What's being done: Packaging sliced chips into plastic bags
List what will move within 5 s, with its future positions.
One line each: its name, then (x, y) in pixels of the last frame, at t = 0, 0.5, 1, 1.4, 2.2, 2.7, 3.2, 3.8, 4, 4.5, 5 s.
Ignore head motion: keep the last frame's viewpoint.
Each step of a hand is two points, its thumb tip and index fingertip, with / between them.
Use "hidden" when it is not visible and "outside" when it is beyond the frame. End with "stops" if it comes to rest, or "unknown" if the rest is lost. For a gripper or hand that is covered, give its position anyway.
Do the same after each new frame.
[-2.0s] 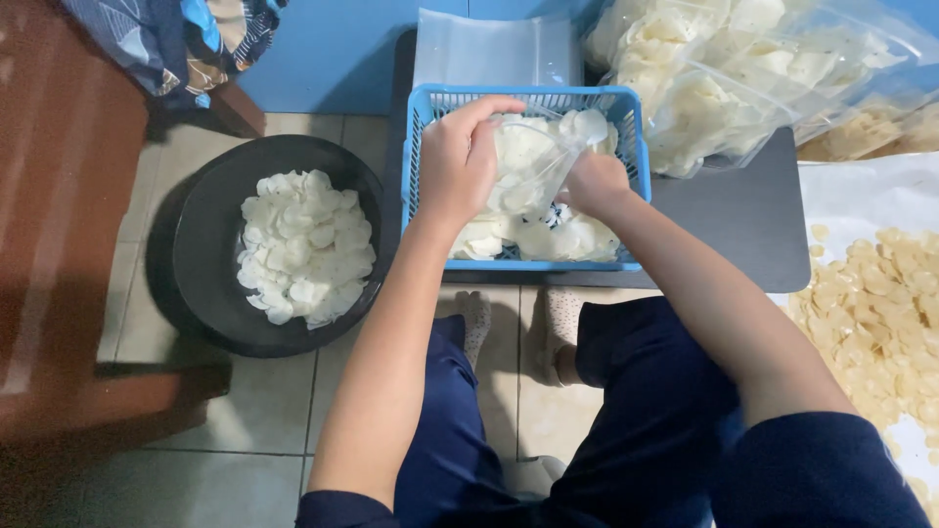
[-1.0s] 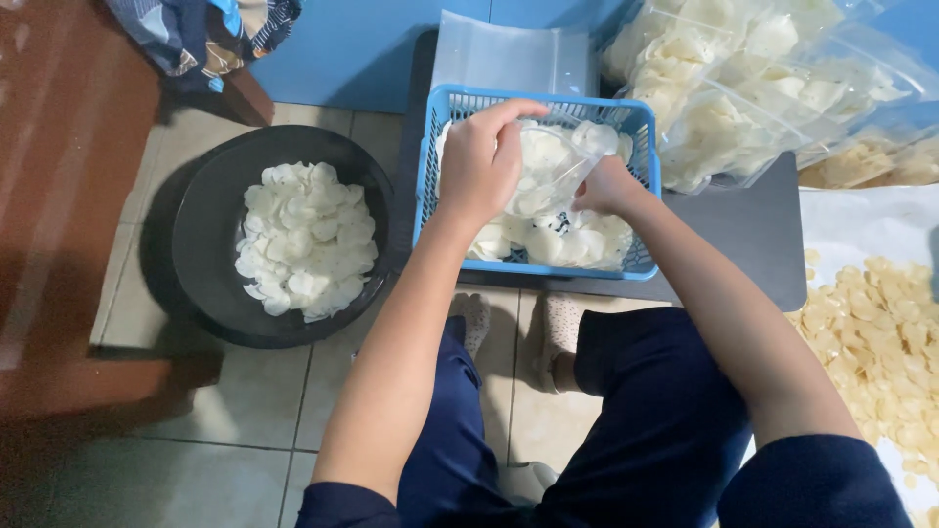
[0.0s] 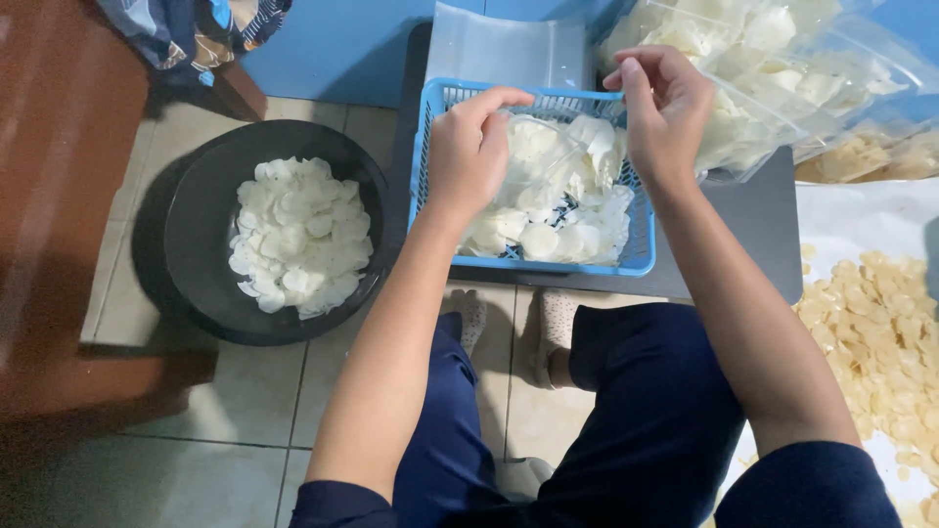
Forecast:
clear zip bag of chips: (534, 158) (507, 145) (562, 96) (558, 107) (546, 104) (547, 107) (531, 150) (530, 167) (540, 164) stops
white chip slice: hidden hidden hidden hidden hidden hidden hidden hidden hidden (593, 132) (602, 74)
left hand: (498, 120)/(530, 103) (483, 97)/(498, 75) (509, 101)/(519, 80) (580, 161)/(549, 79) (561, 146)/(523, 41) (554, 130)/(534, 53) (487, 75)/(511, 54) (501, 116)/(525, 105) (506, 120)/(529, 103) (512, 128)/(541, 105) (518, 129)/(544, 106)
right hand: (625, 68)/(615, 58) (553, 136)/(546, 135) (604, 77)/(597, 55) (609, 69)/(604, 58) (615, 83)/(571, 46) (574, 125)/(561, 52) (589, 138)/(572, 53) (597, 141)/(593, 137) (595, 156)/(606, 129) (606, 132)/(607, 124) (637, 78)/(634, 64)

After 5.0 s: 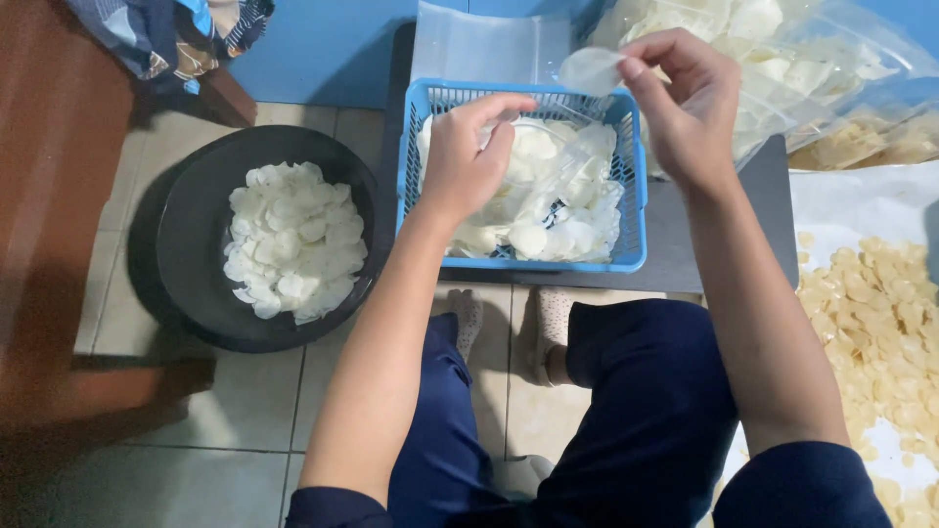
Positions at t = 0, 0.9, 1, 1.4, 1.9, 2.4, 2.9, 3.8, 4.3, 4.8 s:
white chip slice: hidden hidden hidden hidden (602, 58) (534, 136) hidden hidden hidden hidden
white chip slice: hidden hidden hidden hidden hidden hidden hidden (596, 142) (553, 116) hidden
right hand: (626, 74)/(622, 59) (612, 70)/(592, 67) (600, 103)/(588, 101) (578, 188)/(576, 164) (633, 65)/(643, 48) (549, 136)/(549, 135) (601, 126)/(597, 120) (624, 143)/(602, 114) (579, 118)/(575, 110) (605, 66)/(588, 70)

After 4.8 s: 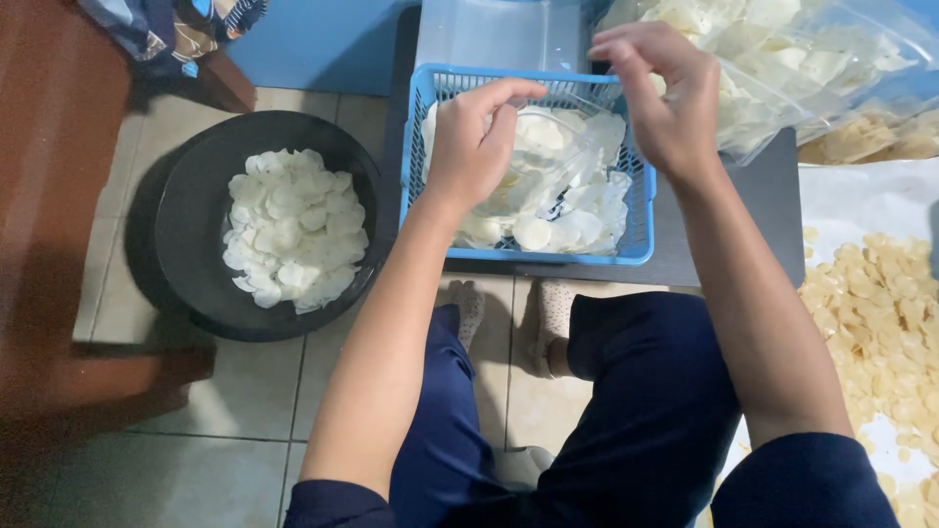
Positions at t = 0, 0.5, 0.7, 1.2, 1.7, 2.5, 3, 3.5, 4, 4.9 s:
white chip slice: hidden hidden hidden (611, 62) (534, 127) hidden hidden hidden hidden hidden
white chip slice: hidden hidden hidden hidden hidden hidden (591, 114) (538, 123) hidden hidden
right hand: (615, 52)/(597, 56) (580, 177)/(598, 154) (582, 174)/(585, 157) (629, 63)/(636, 58) (551, 117)/(551, 125) (591, 201)/(577, 185) (604, 116)/(607, 107) (560, 113)/(553, 104) (594, 126)/(593, 119) (630, 70)/(633, 70)

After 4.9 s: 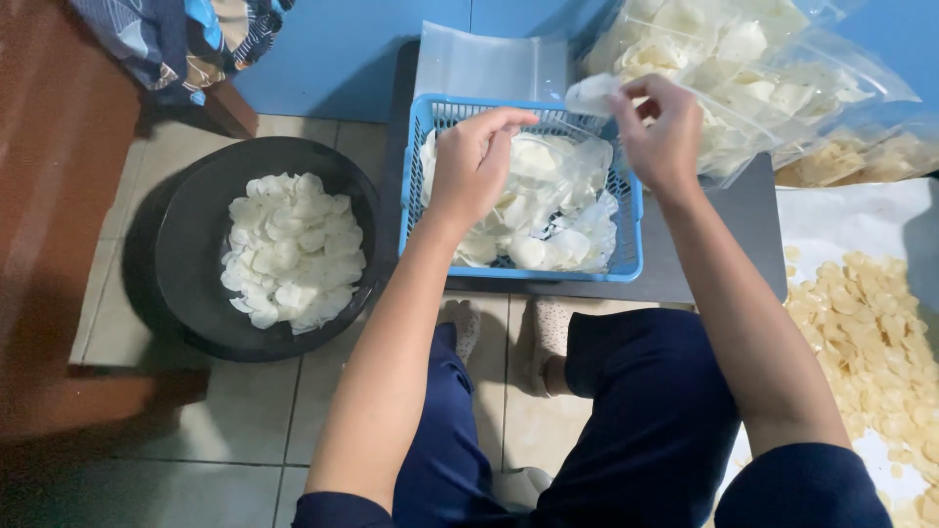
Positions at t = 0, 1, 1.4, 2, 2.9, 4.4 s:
clear zip bag of chips: (540, 176) (540, 175) (544, 170) (538, 175) (542, 152) (557, 120)
left hand: (506, 133)/(534, 121) (510, 131)/(537, 118) (510, 127)/(536, 115) (501, 130)/(539, 121) (496, 119)/(444, 17) (568, 157)/(556, 96)
right hand: (617, 99)/(620, 100) (595, 146)/(595, 143) (572, 254)/(570, 226) (610, 149)/(610, 135) (555, 169)/(548, 129) (633, 92)/(576, 83)

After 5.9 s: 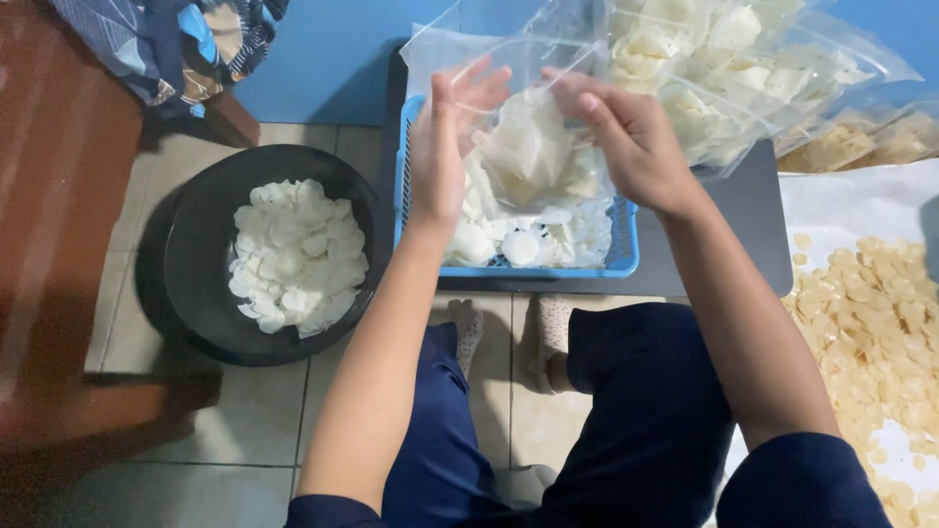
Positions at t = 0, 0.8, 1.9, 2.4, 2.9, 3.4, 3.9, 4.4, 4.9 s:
clear zip bag of chips: (525, 129) (501, 177) (520, 176) (516, 177) (527, 173) stops
white chip slice: hidden hidden hidden hidden hidden hidden (558, 217) (589, 96) (524, 158)
left hand: (436, 84)/(488, 63) (495, 126)/(495, 104) (497, 165)/(556, 141) (492, 157)/(549, 135) (477, 155)/(515, 121) (474, 153)/(521, 125) (473, 151)/(518, 125) (480, 153)/(516, 126) (495, 162)/(530, 128)
right hand: (580, 101)/(553, 93) (559, 142)/(529, 110) (530, 233)/(560, 204) (507, 244)/(558, 208) (597, 77)/(579, 74) (557, 207)/(576, 202) (564, 229)/(568, 211) (610, 89)/(605, 87) (552, 165)/(552, 172)

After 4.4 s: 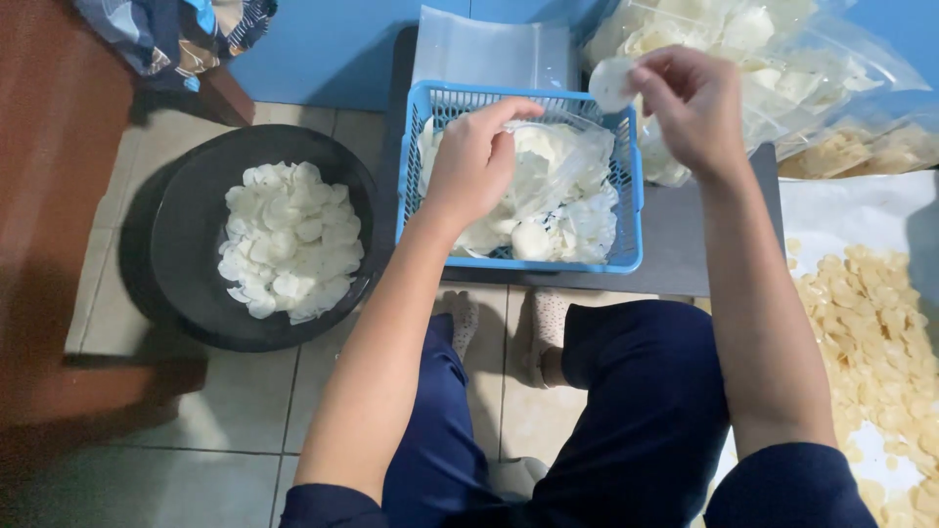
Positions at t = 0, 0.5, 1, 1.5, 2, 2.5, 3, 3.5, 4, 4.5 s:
clear zip bag of chips: (543, 167) (545, 165) (548, 164) (553, 154) (546, 136) (537, 157) (544, 169) (545, 177) (556, 169) (555, 174)
white chip slice: (612, 84) (545, 145) hidden hidden hidden hidden hidden hidden hidden hidden
left hand: (501, 139)/(539, 111) (516, 148)/(553, 114) (509, 136)/(539, 101) (469, 100)/(513, 77) (514, 114)/(553, 69) (501, 138)/(522, 108) (511, 139)/(537, 122) (529, 155)/(557, 126) (522, 147)/(554, 127) (515, 152)/(558, 133)
right hand: (634, 78)/(629, 75) (574, 154)/(573, 161) (561, 146)/(568, 122) (565, 172)/(553, 134) (548, 202)/(540, 160) (604, 173)/(593, 152) (589, 144)/(589, 132) (602, 147)/(593, 147) (637, 90)/(612, 87) (575, 226)/(585, 193)

